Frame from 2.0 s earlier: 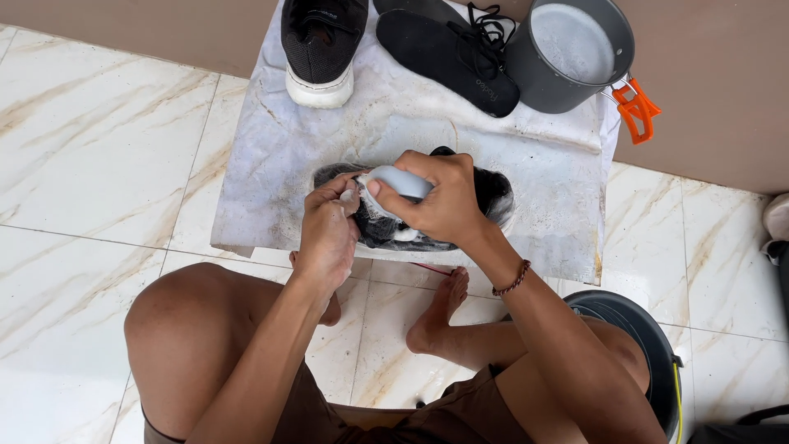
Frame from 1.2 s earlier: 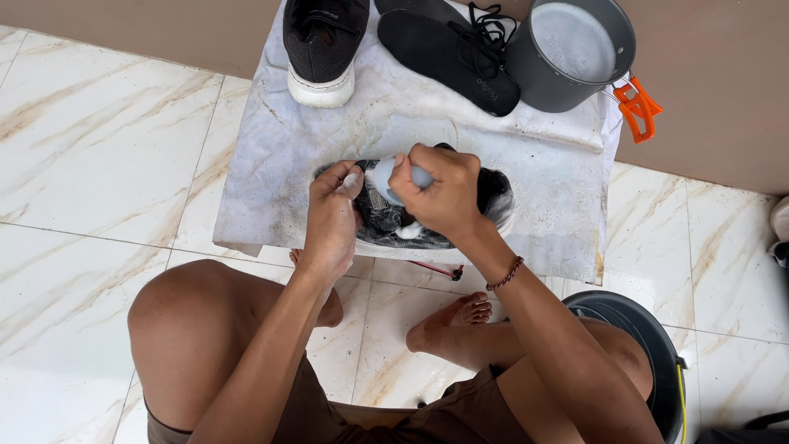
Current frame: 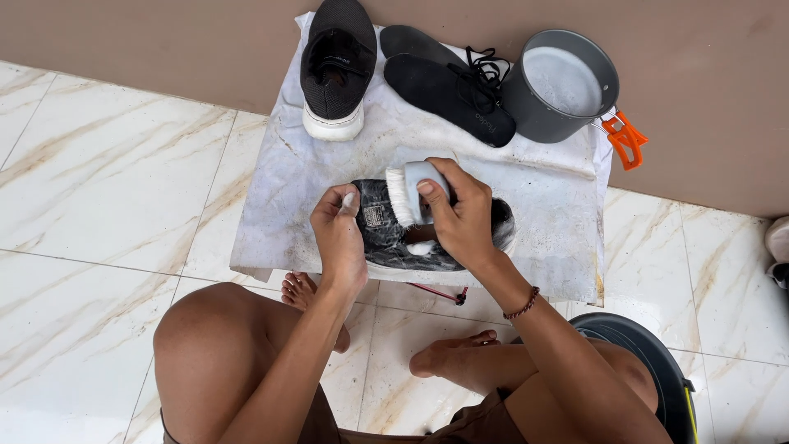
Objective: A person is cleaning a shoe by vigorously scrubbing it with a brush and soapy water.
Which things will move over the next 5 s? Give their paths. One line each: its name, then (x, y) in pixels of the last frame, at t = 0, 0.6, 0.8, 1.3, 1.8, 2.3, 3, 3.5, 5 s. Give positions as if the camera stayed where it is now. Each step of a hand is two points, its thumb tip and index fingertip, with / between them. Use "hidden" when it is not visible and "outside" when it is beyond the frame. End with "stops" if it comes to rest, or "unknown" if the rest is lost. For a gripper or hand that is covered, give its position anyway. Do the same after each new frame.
gray scrub brush with white bristles: (414, 194) (426, 188) (419, 196) (437, 178) (456, 175) (427, 202) (431, 201) (428, 202) (386, 212)
left hand: (352, 191)/(360, 196) (405, 222)/(388, 180) (405, 222)/(409, 175) (404, 233)/(412, 178) (338, 211)/(352, 173) (338, 217)/(353, 185) (345, 220)/(351, 190) (343, 216)/(352, 187) (341, 226)/(330, 203)
right hand: (426, 180)/(419, 173) (453, 170)/(436, 171) (435, 180)/(433, 188) (448, 162)/(454, 177) (474, 156)/(470, 173) (411, 208)/(425, 198) (414, 203)/(422, 200) (414, 204)/(425, 204) (378, 217)/(379, 204)

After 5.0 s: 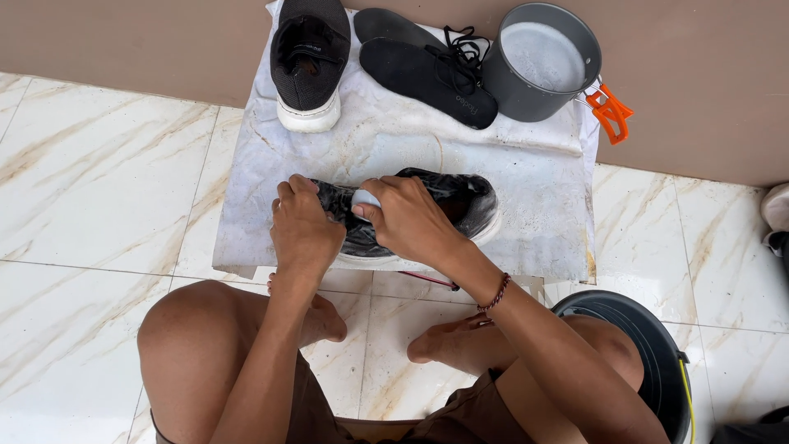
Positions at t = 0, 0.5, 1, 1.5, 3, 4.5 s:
gray scrub brush with white bristles: (367, 201) (380, 205) (403, 197) (427, 185) (443, 177) (401, 163)
left hand: (325, 217)/(312, 195) (326, 219)/(314, 196) (323, 219)/(314, 195) (321, 222)/(312, 197) (335, 195)/(312, 170) (332, 185)/(349, 194)
right hand: (360, 207)/(361, 193) (373, 206)/(366, 207) (394, 197)/(396, 196) (411, 196)/(422, 186) (430, 151)/(438, 162) (422, 129)/(417, 132)

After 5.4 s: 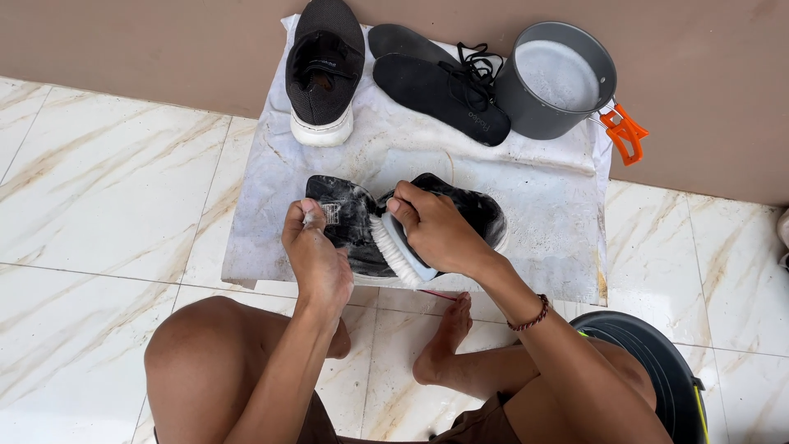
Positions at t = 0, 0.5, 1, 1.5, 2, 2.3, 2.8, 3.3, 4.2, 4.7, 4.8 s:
gray scrub brush with white bristles: (402, 248) (389, 210) (379, 213) (385, 219) (393, 214) (382, 212) (378, 214) (398, 207) (413, 200) (474, 167) (462, 170)
left hand: (305, 203)/(321, 211) (315, 202)/(327, 216) (310, 204)/(323, 218) (307, 205)/(321, 218) (311, 203)/(323, 220) (314, 203)/(325, 220) (309, 200)/(323, 219) (309, 196)/(322, 215) (311, 196)/(328, 209) (346, 204)/(345, 184) (377, 207)/(388, 182)
right hand: (395, 199)/(397, 219) (409, 166)/(405, 182) (391, 171)/(393, 177) (389, 178)/(393, 179) (386, 185)/(396, 177) (392, 173)/(393, 173) (383, 175)/(389, 174) (397, 173)/(408, 173) (407, 168)/(417, 163) (493, 130)/(499, 128) (476, 139)/(482, 135)

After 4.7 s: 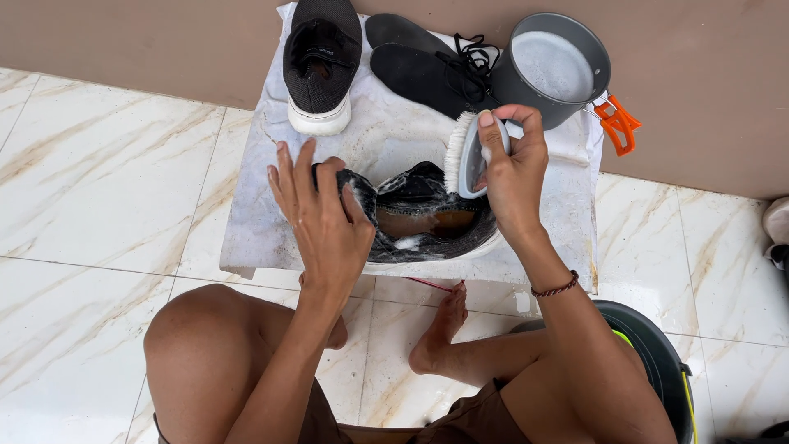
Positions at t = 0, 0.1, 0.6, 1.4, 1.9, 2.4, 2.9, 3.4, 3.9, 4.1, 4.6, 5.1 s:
gray scrub brush with white bristles: (471, 154) (459, 158) (428, 164) (454, 161) (458, 149) (414, 186) (414, 182) (407, 199) (399, 208) (399, 211) (402, 208) (423, 190)
left hand: (343, 191)/(343, 170) (374, 194)/(385, 169) (395, 180)/(405, 188) (389, 172)/(403, 178) (391, 169)/(402, 178) (386, 167)/(396, 180) (387, 168)/(397, 178) (389, 167)/(399, 178) (382, 163)/(392, 176) stops
right hand: (489, 117)/(495, 115) (472, 125)/(478, 122) (420, 150)/(439, 139) (456, 130)/(471, 128) (472, 126)/(482, 115) (406, 180)/(424, 159) (409, 183)/(426, 161) (389, 220)/(400, 224) (382, 227)/(380, 234) (388, 232)/(386, 237) (385, 221)/(392, 234) (407, 197)/(416, 205)

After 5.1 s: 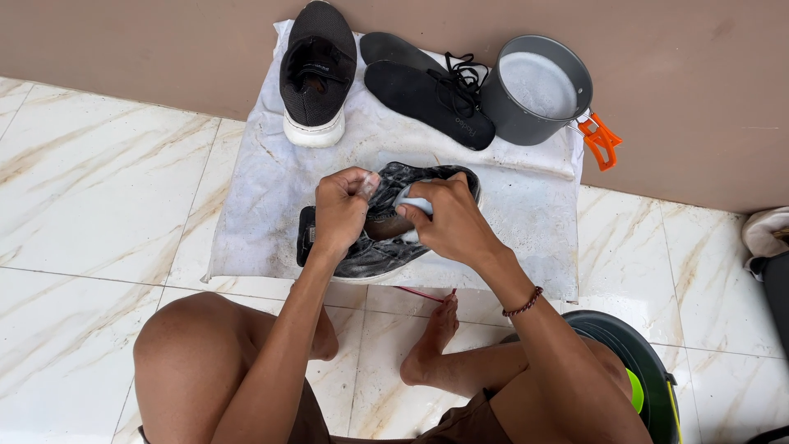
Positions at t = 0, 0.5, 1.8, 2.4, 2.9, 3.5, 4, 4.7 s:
gray scrub brush with white bristles: (415, 202) (409, 208) (429, 206) (434, 200) (436, 199) (433, 203) stops
left hand: (372, 176)/(382, 186) (369, 176)/(381, 185) (378, 217)/(383, 222) (371, 234)/(380, 227) (372, 233)/(377, 219) (343, 178)/(335, 174) (348, 179)/(351, 171) (349, 184)/(353, 180)
right hand: (400, 209)/(409, 217) (393, 213)/(402, 224) (422, 210)/(423, 222) (429, 201)/(426, 211) (432, 198)/(430, 211) (433, 203)/(430, 215) stops

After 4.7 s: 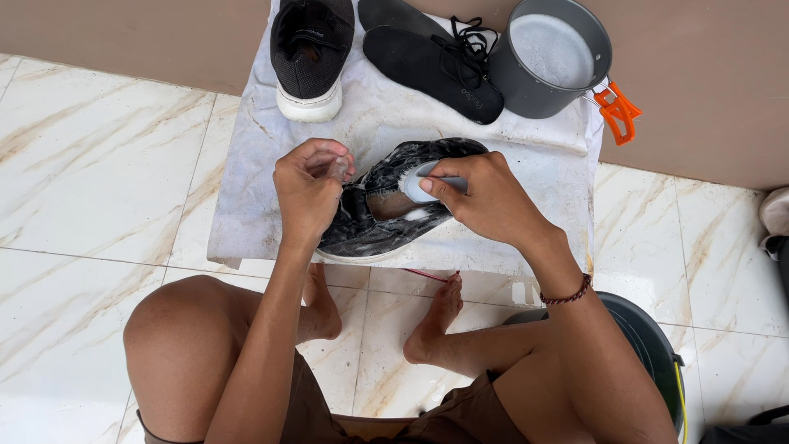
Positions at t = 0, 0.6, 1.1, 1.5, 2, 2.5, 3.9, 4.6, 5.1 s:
gray scrub brush with white bristles: (430, 181) (430, 182) (429, 180) (404, 193) (386, 201) (409, 195) (488, 157) (554, 45) (543, 52)
soapy black sneaker with white sole: (390, 205) (390, 205) (390, 205) (390, 202) (392, 200) (392, 196) (405, 197) (405, 196) (414, 192)
left hand: (344, 159)/(349, 155) (342, 167)/(350, 161) (351, 164)/(344, 162) (364, 182)/(370, 184) (362, 177)/(372, 185) (374, 178)/(375, 160) (406, 250)/(410, 191) (315, 254)/(382, 210) (350, 264)/(377, 221)
right hand: (429, 180)/(427, 193) (427, 182)/(425, 194) (426, 178)/(426, 193) (401, 182)/(404, 201) (381, 203)/(377, 211) (406, 185)/(404, 196) (478, 119)/(469, 123) (575, 4)/(577, 14) (563, 20)/(568, 27)

